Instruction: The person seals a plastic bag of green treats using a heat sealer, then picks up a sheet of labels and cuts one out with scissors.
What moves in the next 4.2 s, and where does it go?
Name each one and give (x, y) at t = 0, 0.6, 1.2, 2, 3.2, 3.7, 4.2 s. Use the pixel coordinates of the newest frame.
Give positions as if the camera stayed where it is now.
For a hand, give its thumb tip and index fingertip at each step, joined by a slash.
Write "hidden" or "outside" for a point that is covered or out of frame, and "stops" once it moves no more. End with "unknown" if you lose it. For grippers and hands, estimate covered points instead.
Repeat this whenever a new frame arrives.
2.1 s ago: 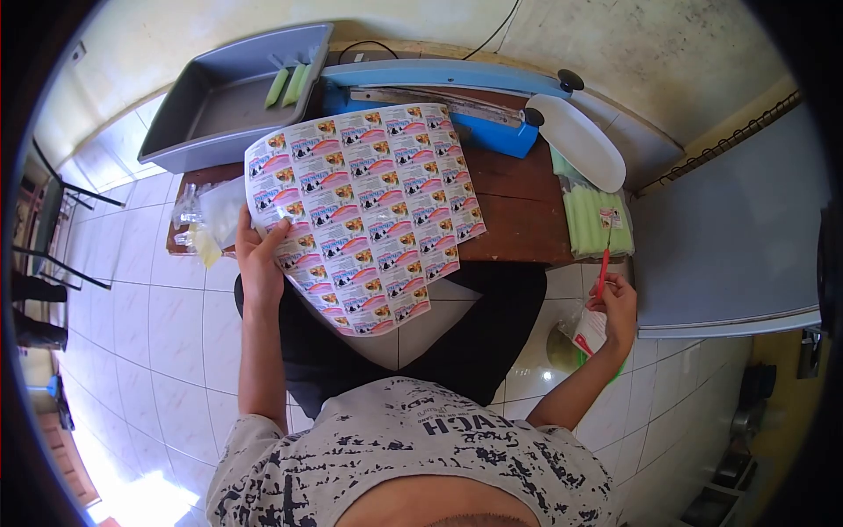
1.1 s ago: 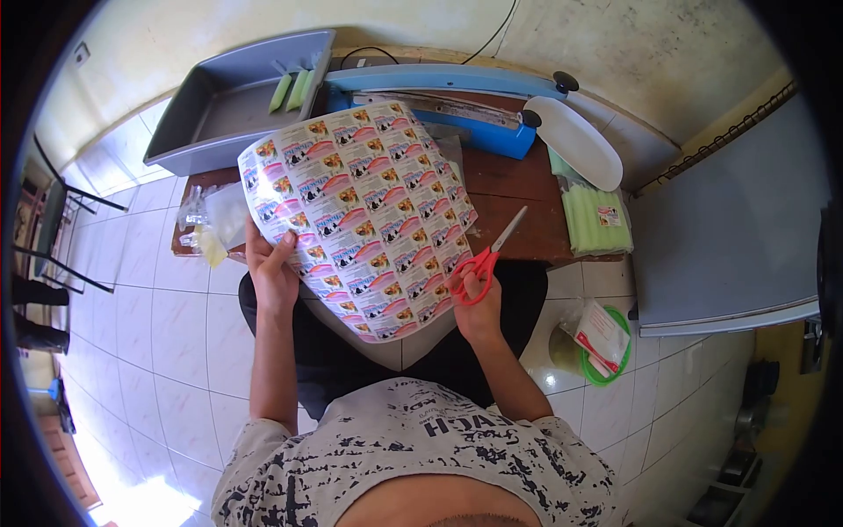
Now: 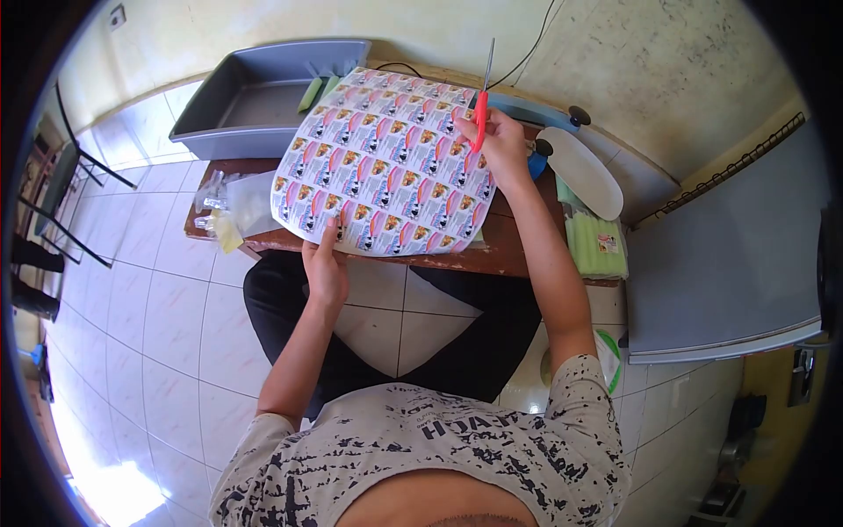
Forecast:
sheet of printed labels: (389, 163) (381, 179) (368, 180) (372, 176) (380, 175) (380, 179) (375, 181)
red-handled scissors: (483, 100) (499, 122) (496, 140) (495, 232) (473, 216) (476, 206) (484, 199)
left hand: (330, 223)/(331, 209) (344, 247)/(342, 233) (319, 244)/(310, 227) (311, 229)/(309, 217) (308, 222)/(314, 211) (297, 239)/(310, 218) (350, 276)/(345, 239)
right hand: (458, 123)/(467, 125) (475, 136)/(473, 142) (474, 161)/(467, 163) (486, 252)/(481, 250) (449, 236)/(454, 228) (450, 225)/(459, 216) (457, 214)/(466, 207)

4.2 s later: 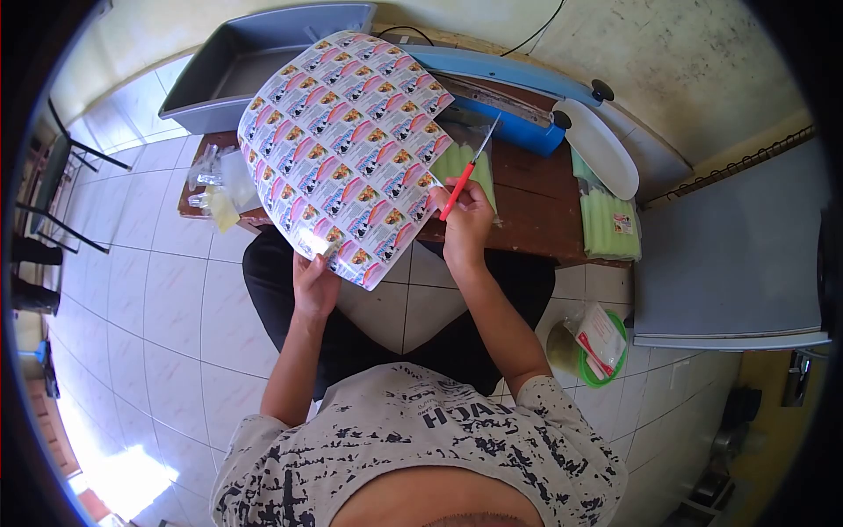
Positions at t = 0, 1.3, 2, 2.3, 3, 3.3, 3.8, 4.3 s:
sheet of printed labels: (345, 155) (356, 134) stops
red-handled scissors: (468, 173) (458, 179) (457, 222) (447, 231) (433, 213) (431, 211) stops
left hand: (318, 257)/(318, 218) (396, 212)/(386, 191) (392, 203)/(374, 180) (388, 206)/(367, 186) (388, 206)/(377, 188) stops
right hand: (436, 190)/(448, 181) (426, 195)/(435, 189) (462, 243)/(458, 248) (458, 262)/(453, 259) (438, 235)/(434, 244) (437, 235)/(433, 243) (433, 230)/(428, 240) (434, 228)/(428, 238)

